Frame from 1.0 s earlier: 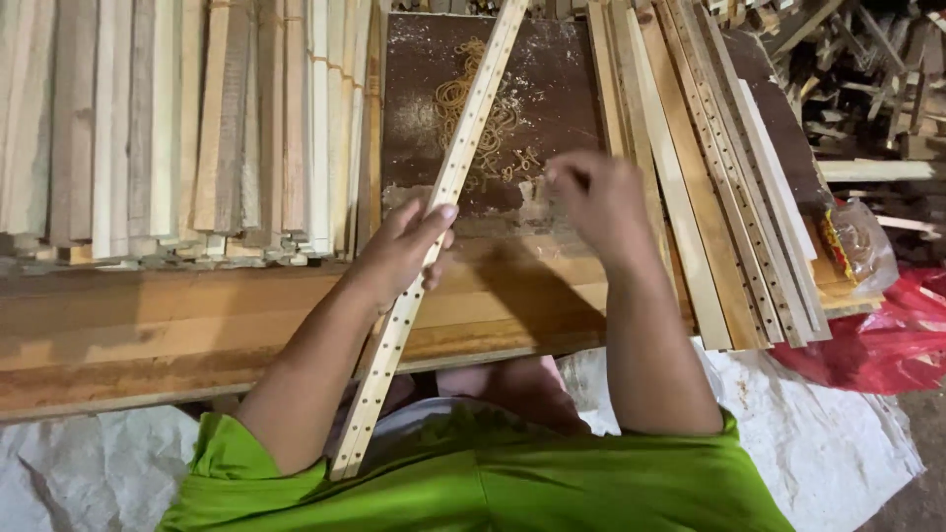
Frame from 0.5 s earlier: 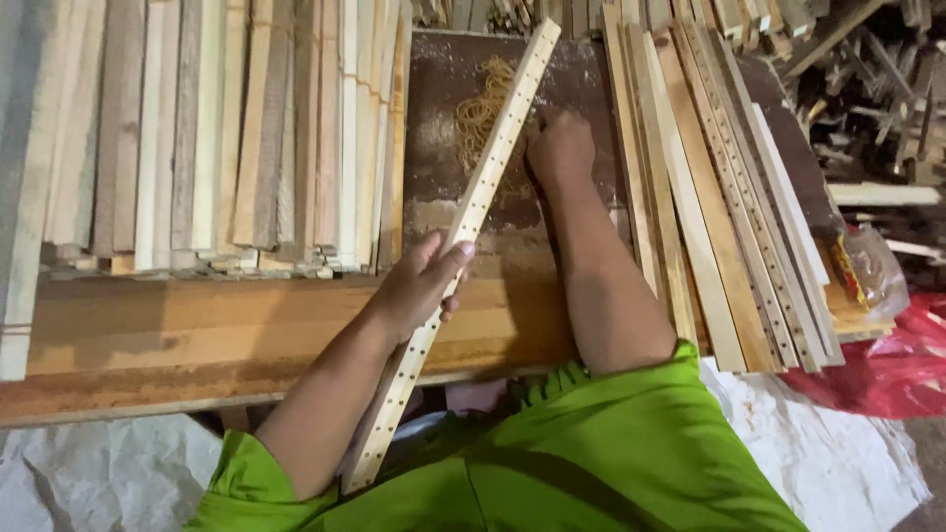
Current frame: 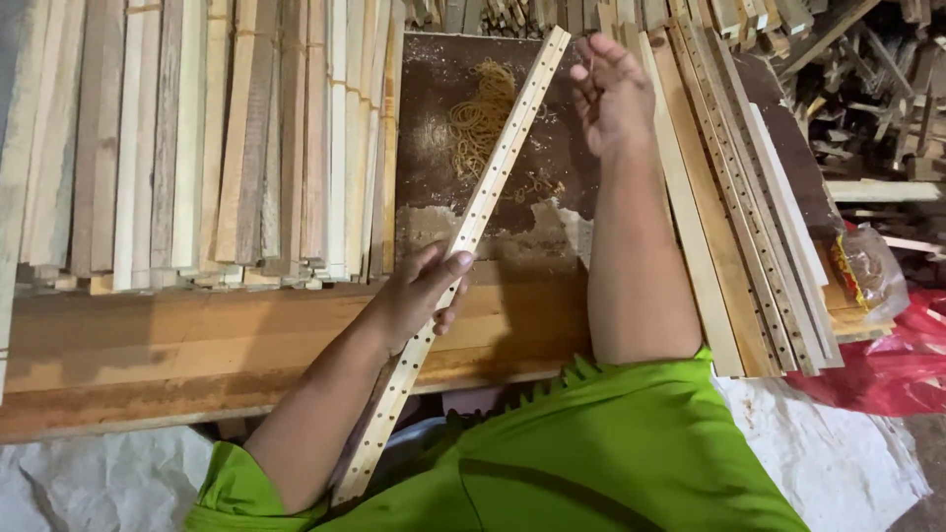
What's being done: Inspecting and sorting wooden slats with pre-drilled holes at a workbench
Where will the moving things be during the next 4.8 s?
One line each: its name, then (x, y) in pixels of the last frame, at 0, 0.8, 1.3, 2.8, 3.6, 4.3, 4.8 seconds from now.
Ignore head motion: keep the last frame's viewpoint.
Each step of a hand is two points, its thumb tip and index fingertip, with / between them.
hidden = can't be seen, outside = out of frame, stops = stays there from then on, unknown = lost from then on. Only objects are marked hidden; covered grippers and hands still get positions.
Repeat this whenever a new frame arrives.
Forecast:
bundle of drilled wooden slats: (455, 263) (447, 262) (447, 245) (474, 235) (629, 197) (498, 306) (383, 325)
tan rubber band: (581, 53) (555, 44) hidden hidden hidden (255, 374) (144, 436)
left hand: (466, 255)/(468, 275) (457, 250)/(481, 256) (450, 247)/(475, 251) (482, 229)/(469, 216) (533, 243)/(533, 200) (589, 390)/(581, 329) (426, 329)/(415, 312)
right hand: (598, 60)/(592, 38) (576, 42)/(574, 82) (591, 66)/(589, 40) (541, 99)/(533, 131) (594, 175)/(609, 124) (551, 301)/(531, 295) (609, 257)/(594, 221)

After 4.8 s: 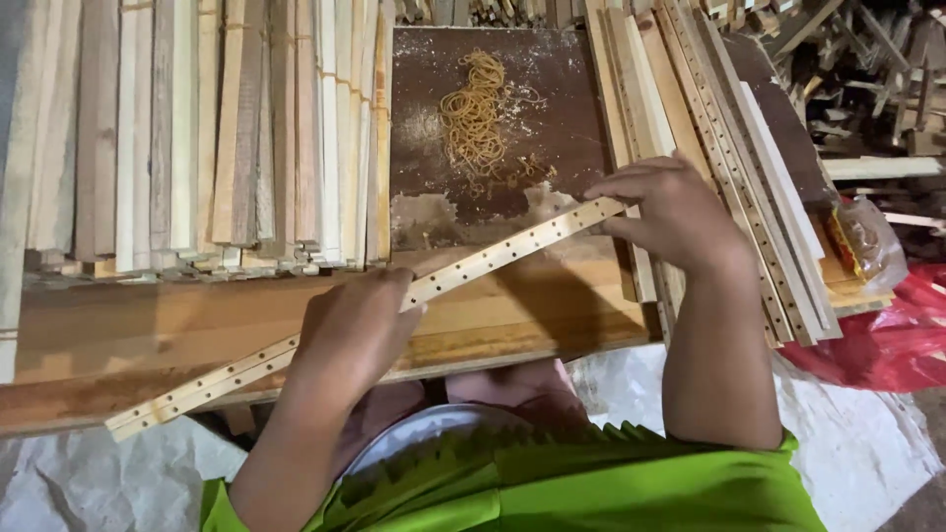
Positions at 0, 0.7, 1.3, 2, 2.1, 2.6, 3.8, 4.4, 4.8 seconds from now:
bundle of drilled wooden slats: (377, 307) (294, 348) (312, 338) (333, 314) (330, 316) (339, 295) (354, 344) (453, 292) (455, 295)
tan rubber band: (148, 415) (68, 482) (114, 453) (149, 464) (142, 468) (169, 487) (163, 493) (249, 447) (253, 444)
tan rubber band: hidden hidden (538, 122) (530, 155) (526, 149) (529, 120) (544, 180) (645, 130) (644, 143)
left hand: (419, 310)/(409, 295) (462, 267)/(448, 269) (457, 262)/(438, 256) (454, 225)/(443, 240) (450, 218)/(444, 242) (455, 206)/(442, 200) (483, 248)/(473, 209) (483, 300)/(456, 274) (469, 319)/(456, 289)
right hand: (597, 232)/(581, 197) (493, 156)/(497, 145) (550, 107)/(552, 106) (509, 155)/(504, 129) (510, 150)/(508, 125) (566, 123)/(565, 168) (574, 146)/(549, 137) (663, 132)/(617, 125) (669, 136)/(623, 133)

